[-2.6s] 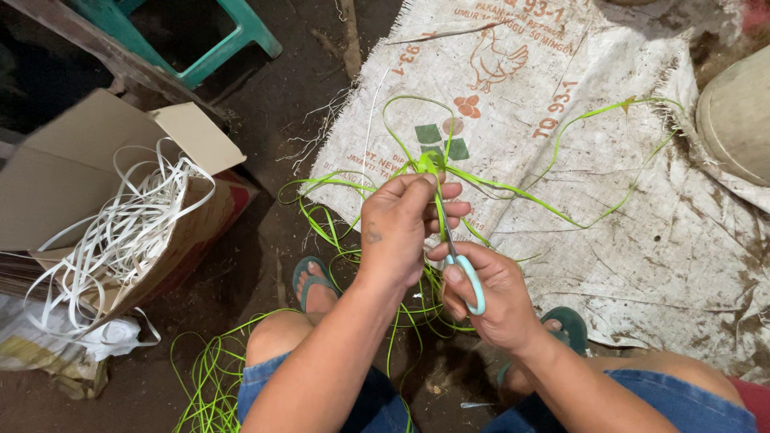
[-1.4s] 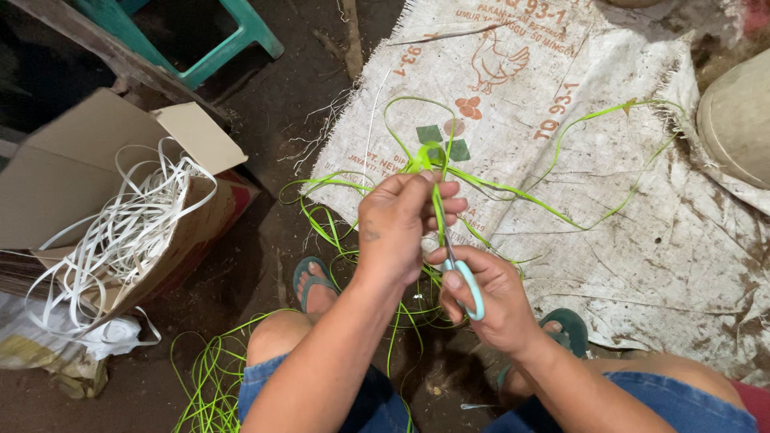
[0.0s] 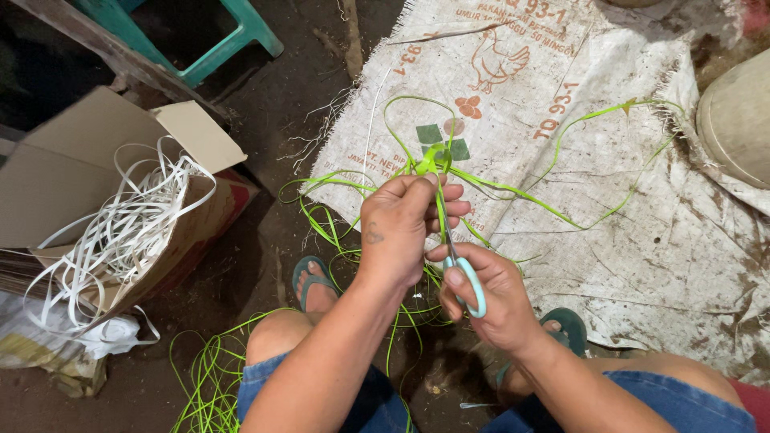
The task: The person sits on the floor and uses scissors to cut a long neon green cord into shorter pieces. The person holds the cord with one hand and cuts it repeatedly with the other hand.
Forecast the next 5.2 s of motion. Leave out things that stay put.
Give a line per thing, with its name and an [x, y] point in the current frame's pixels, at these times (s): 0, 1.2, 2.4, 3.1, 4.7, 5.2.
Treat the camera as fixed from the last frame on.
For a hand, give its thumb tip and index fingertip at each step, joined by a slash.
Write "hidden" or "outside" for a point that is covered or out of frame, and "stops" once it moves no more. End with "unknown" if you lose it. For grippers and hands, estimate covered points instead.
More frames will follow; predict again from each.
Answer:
scissors with light blue handles: [455, 261] [454, 260] [479, 214] [654, 110] outside [447, 211]
long neon green cord: [440, 207] [441, 208] [450, 234] [482, 193] [391, 228] [407, 242]
left hand: [430, 179]/[443, 186] [431, 178]/[446, 182] [444, 241]/[442, 241] [411, 234]/[408, 232] [384, 241]/[388, 236] [439, 261]/[444, 261]
right hand: [450, 272]/[431, 260] [449, 271]/[431, 259] [463, 235]/[471, 202] [626, 123]/[627, 111] [510, 34]/[520, 13] [437, 227]/[437, 210]

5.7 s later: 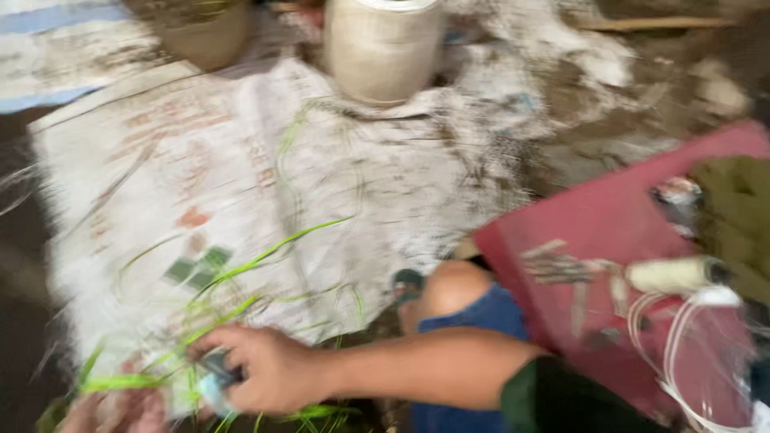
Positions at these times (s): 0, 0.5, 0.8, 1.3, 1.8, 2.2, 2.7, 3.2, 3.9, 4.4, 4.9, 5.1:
scissors with light blue handles: [213, 382] [199, 335] [361, 229] [427, 219] [441, 241] [462, 256] [462, 268] [453, 264] [433, 298] [436, 286] [436, 296] [436, 299]
long neon green cord: [130, 381] [171, 363] [236, 237] [332, 179] [407, 232] [398, 229] [416, 231] [414, 249] [404, 249] [410, 252] stops
left hand: [161, 343]/[188, 319] [152, 358]/[199, 333] [141, 237]/[162, 226] [281, 233]/[284, 245] [407, 229]/[419, 239] [392, 211]/[402, 202] [417, 232]/[413, 201] [410, 227]/[419, 224] [395, 221]/[408, 225] [399, 227]/[414, 230] stops
right hand: [221, 401]/[204, 361] [198, 369]/[194, 345] [342, 243]/[346, 220] [408, 236]/[410, 216] [423, 259]/[425, 232] [445, 281]/[450, 237] [447, 294]/[450, 259] [441, 288]/[444, 255] [432, 310]/[415, 301] [436, 303]/[414, 288] [442, 309]/[415, 298] [440, 312]/[415, 301]

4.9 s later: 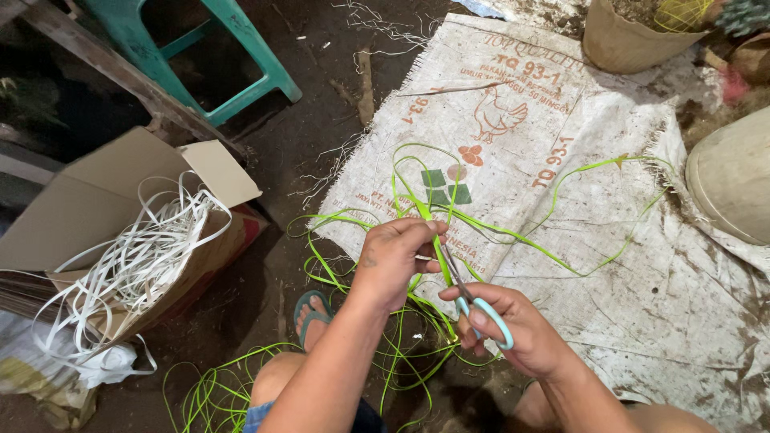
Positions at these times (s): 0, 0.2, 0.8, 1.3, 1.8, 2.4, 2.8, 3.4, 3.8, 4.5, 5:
right hand: [471, 312]/[443, 298] [469, 315]/[442, 301] [459, 314]/[438, 296] [464, 310]/[438, 302] [455, 319]/[437, 303] [453, 313]/[432, 302] [452, 312]/[432, 303] [453, 311]/[434, 303] [453, 311]/[434, 302] [451, 308]/[433, 300] [448, 305]/[430, 296]

